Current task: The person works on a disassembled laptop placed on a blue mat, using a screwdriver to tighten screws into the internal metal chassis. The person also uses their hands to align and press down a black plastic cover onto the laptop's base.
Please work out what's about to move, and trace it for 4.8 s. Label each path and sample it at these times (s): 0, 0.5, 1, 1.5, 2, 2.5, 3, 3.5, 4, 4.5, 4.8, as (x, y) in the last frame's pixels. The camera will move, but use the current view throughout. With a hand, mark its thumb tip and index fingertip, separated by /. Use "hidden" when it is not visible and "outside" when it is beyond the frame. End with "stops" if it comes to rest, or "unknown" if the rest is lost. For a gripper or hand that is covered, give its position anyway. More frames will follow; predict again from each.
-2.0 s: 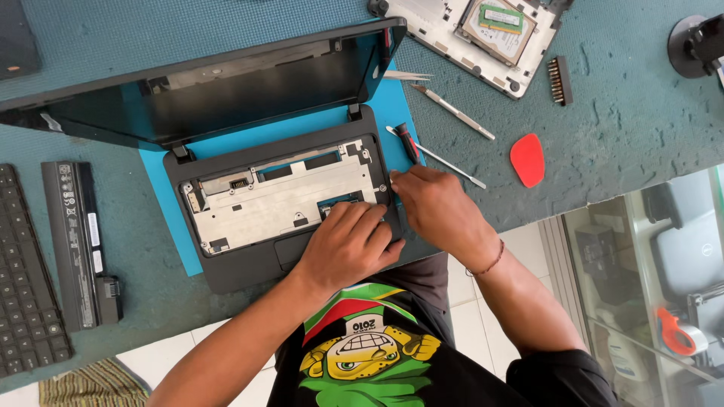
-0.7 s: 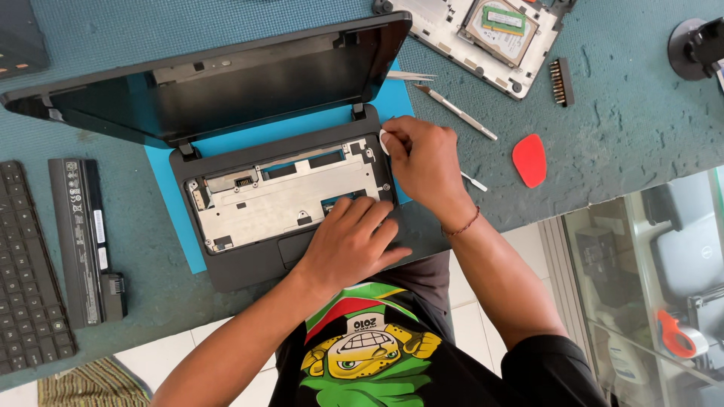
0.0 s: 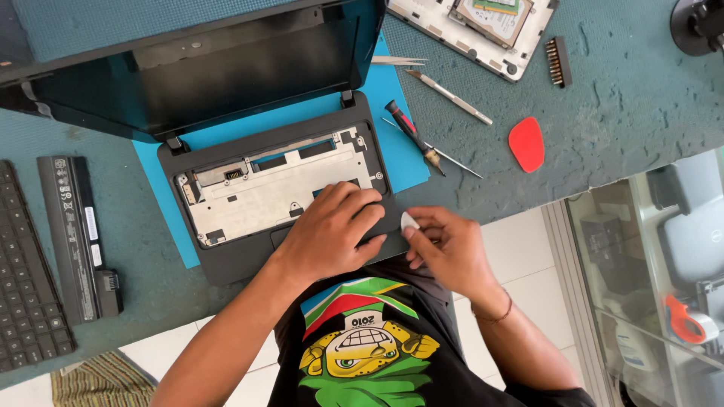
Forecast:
black-handled pry tool with flat blade: (413, 228) (408, 221) (403, 207) (399, 190) (387, 160) (389, 161) (392, 162) hidden hidden hidden hidden
left hand: (386, 230)/(383, 212) (384, 229)/(379, 217) (383, 225)/(368, 223) (386, 224)/(368, 223) (384, 224)/(368, 221) (387, 224)/(370, 221) (390, 229)/(369, 223) (386, 227)/(369, 220) (345, 185)/(327, 174) (233, 53)/(214, 9) (246, 77)/(223, 19)
right hand: (409, 231)/(407, 212) (405, 220)/(400, 212) (408, 206)/(401, 195) (402, 188)/(393, 182) (392, 159)/(382, 152) (382, 126)/(369, 129) (398, 161)/(395, 148) (383, 174)/(381, 147) (383, 169)/(377, 140) (386, 170)/(378, 140) (387, 164)/(374, 136)

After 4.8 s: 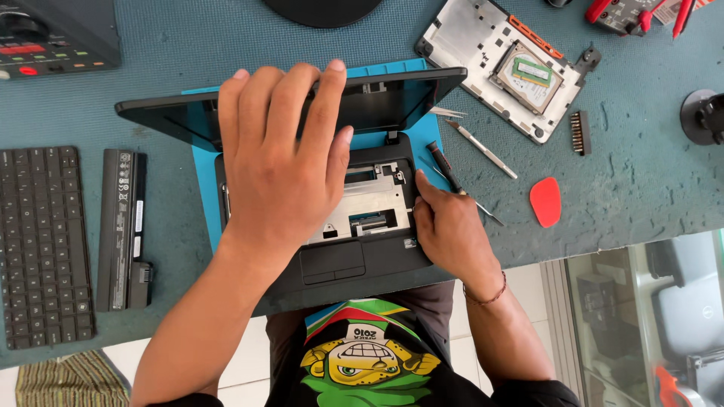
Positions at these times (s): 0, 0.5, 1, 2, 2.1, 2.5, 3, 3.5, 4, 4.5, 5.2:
left hand: (343, 118)/(336, 70) (334, 124)/(334, 73) (336, 142)/(332, 76) (303, 123)/(331, 79) (310, 127)/(331, 77) (292, 108)/(329, 74) (304, 128)/(309, 80) (308, 134)/(309, 82) (310, 134)/(309, 79) (311, 132)/(309, 79) (264, 110)/(261, 72)
right hand: (423, 202)/(413, 174) (427, 197)/(416, 176) (438, 190)/(440, 202) (419, 196)/(415, 167) (417, 198)/(418, 166) (396, 197)/(419, 153) (370, 299)/(350, 238) (365, 280)/(340, 233) (365, 273)/(341, 232) (360, 274)/(344, 234) (358, 265)/(362, 228)

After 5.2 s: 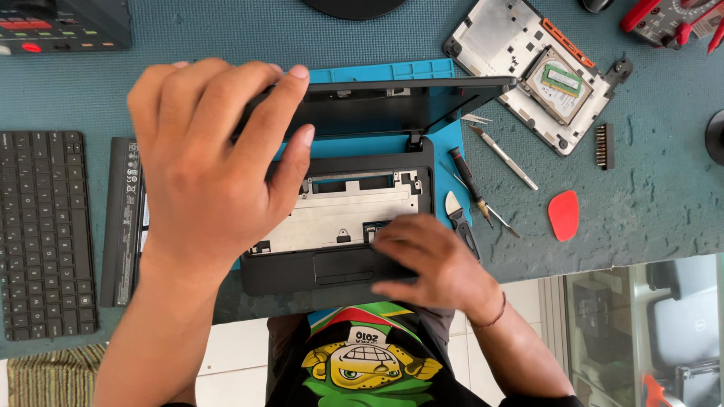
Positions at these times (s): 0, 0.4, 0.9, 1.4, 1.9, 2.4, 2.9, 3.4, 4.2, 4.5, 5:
left hand: (302, 120)/(300, 77) (290, 135)/(288, 87) (290, 137)/(286, 88) (293, 148)/(287, 91) (206, 127)/(192, 74) (243, 173)/(197, 123) (256, 175)/(237, 153) (258, 179)/(236, 150) (258, 179)/(239, 155) (257, 179)/(239, 155) (293, 207)/(254, 165)
right hand: (376, 276)/(382, 237) (421, 160)/(429, 149) (425, 156)/(433, 142) (429, 161)/(442, 138) (425, 158)/(431, 142) (410, 174)/(425, 147) (410, 172)/(419, 144) (411, 170)/(417, 142) (416, 186)/(433, 154) (422, 186)/(431, 152) (425, 183)/(429, 150)

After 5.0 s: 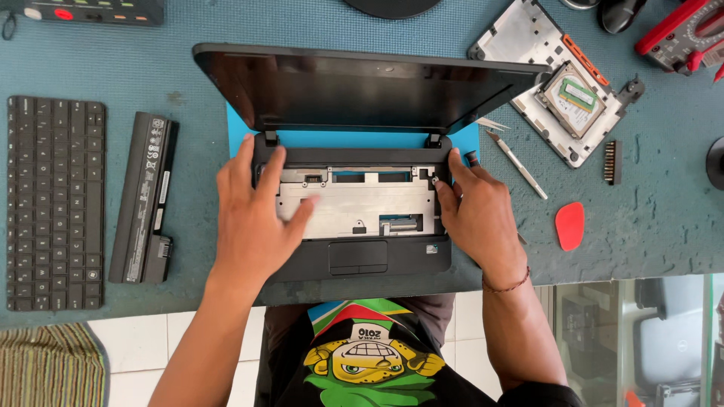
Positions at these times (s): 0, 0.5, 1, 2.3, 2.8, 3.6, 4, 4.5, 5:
left hand: (314, 196)/(281, 150) (339, 282)/(335, 240) (336, 281)/(332, 241) (314, 296)/(262, 201) (302, 292)/(248, 210) (315, 297)/(259, 216) (315, 302)/(263, 219) (315, 302)/(259, 219) (315, 296)/(256, 212)
right hand: (443, 183)/(449, 151) (436, 196)/(454, 155) (429, 247)/(458, 191) (429, 254)/(459, 224) (434, 261)/(456, 203) (429, 261)/(462, 199) (423, 298)/(465, 199) (432, 299)/(461, 205) (434, 300)/(462, 207)

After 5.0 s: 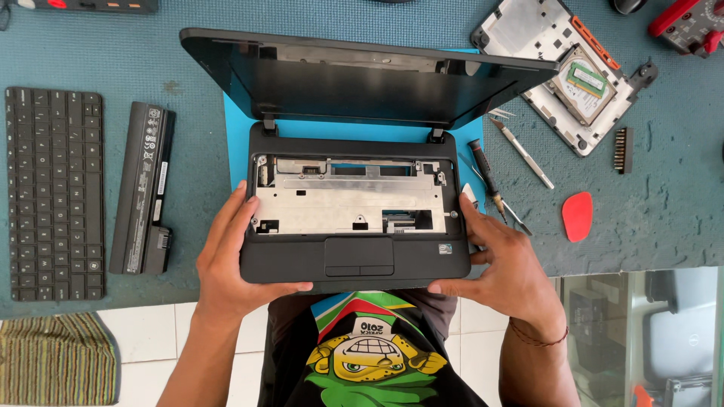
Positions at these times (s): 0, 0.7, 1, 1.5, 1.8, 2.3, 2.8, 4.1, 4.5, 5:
left hand: (313, 285)/(252, 201) (309, 285)/(259, 200) (310, 282)/(259, 200) (313, 280)/(259, 204) (314, 279)/(261, 205) (314, 278)/(261, 205) (315, 277)/(261, 207) (309, 273)/(264, 201) (311, 270)/(266, 197) (314, 268)/(277, 201)
right hand: (435, 290)/(464, 196) (432, 287)/(462, 197) (431, 286)/(459, 196) (432, 285)/(454, 198) (451, 191)/(465, 164) (451, 146)/(452, 135) (452, 141)/(450, 137) (447, 156)/(454, 153) (446, 189)/(452, 148) (447, 174)/(454, 141)

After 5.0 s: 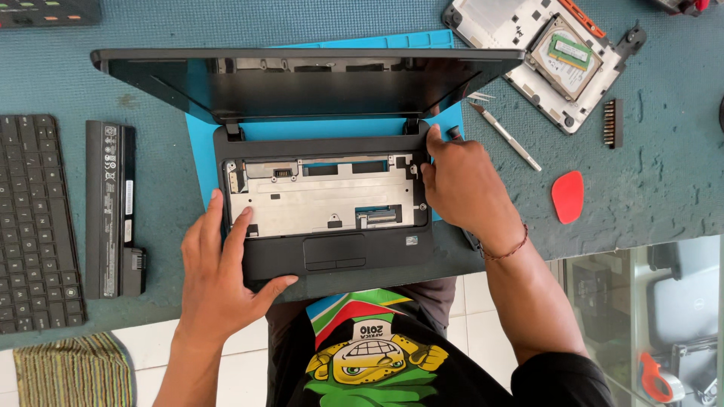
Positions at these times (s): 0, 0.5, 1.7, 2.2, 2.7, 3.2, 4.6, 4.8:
left hand: (295, 276)/(249, 211) (293, 274)/(248, 208) (245, 221)/(248, 210) (221, 183)/(214, 169) (218, 187)/(214, 174) (225, 227)/(225, 216) (221, 144)/(213, 130) (222, 146)/(213, 133)
right hand: (428, 165)/(433, 129) (426, 205)/(427, 136) (433, 194)/(433, 145) (441, 168)/(437, 154) (436, 166)/(430, 160) (439, 195)/(431, 171) (428, 138)/(426, 123) (428, 136)/(428, 129)

